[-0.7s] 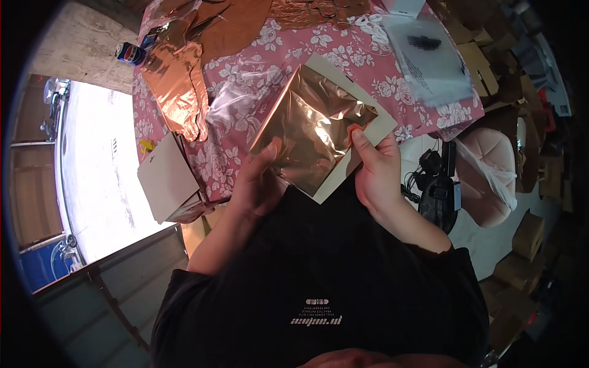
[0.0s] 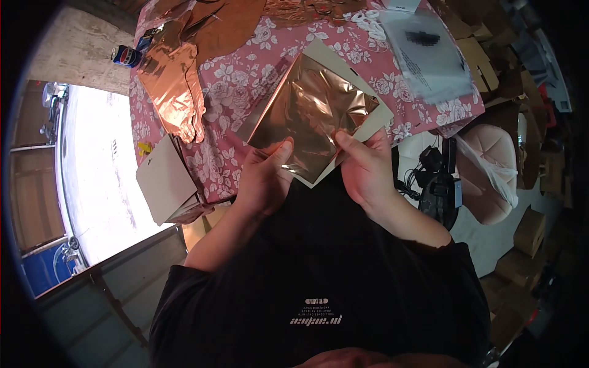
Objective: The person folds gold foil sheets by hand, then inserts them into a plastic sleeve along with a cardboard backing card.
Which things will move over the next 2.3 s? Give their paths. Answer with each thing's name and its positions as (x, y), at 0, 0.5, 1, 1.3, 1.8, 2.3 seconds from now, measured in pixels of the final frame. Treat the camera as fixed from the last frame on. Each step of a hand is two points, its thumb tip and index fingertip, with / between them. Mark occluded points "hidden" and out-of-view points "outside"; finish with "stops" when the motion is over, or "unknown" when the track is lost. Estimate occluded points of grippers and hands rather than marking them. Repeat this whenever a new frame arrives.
gold foil sheet with cardboard backing card: (315, 114) (305, 104) (305, 100) (307, 100) (314, 98) (300, 88)
left hand: (285, 144)/(294, 134) (288, 139)/(298, 139) (286, 129)/(300, 119) (281, 126)/(298, 115) (291, 125)/(303, 117) (287, 120)/(300, 120)
right hand: (346, 128)/(352, 108) (327, 142)/(343, 107) (314, 143)/(338, 109) (313, 150)/(335, 109) (319, 138)/(348, 101) (321, 138)/(331, 128)

